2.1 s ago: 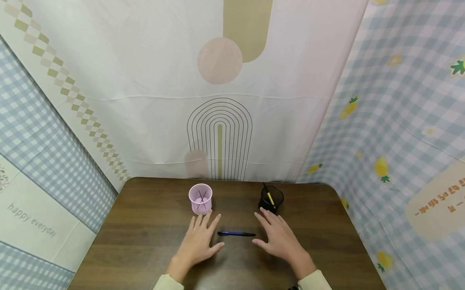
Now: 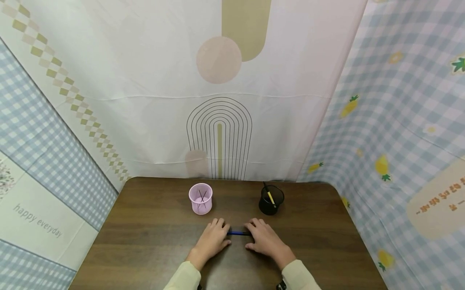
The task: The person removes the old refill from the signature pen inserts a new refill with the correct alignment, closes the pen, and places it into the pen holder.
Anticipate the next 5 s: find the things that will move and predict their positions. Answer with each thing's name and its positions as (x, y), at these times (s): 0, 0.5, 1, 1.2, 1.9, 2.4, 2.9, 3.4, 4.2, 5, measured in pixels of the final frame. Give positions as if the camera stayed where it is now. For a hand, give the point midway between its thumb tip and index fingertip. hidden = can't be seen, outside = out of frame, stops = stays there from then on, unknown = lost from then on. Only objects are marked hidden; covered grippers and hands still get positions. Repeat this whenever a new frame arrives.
blue pen with black grip: (237, 233) (237, 233) (237, 233) (237, 233) (237, 233) (237, 233) (238, 230) (240, 228) (243, 220) (246, 211)
left hand: (232, 234) (231, 235) (231, 234) (231, 234) (230, 231) (232, 231) (232, 230) (233, 224) (232, 217) (235, 208)
right hand: (246, 235) (246, 236) (247, 236) (247, 236) (246, 234) (246, 233) (247, 231) (249, 228) (251, 221) (255, 213)

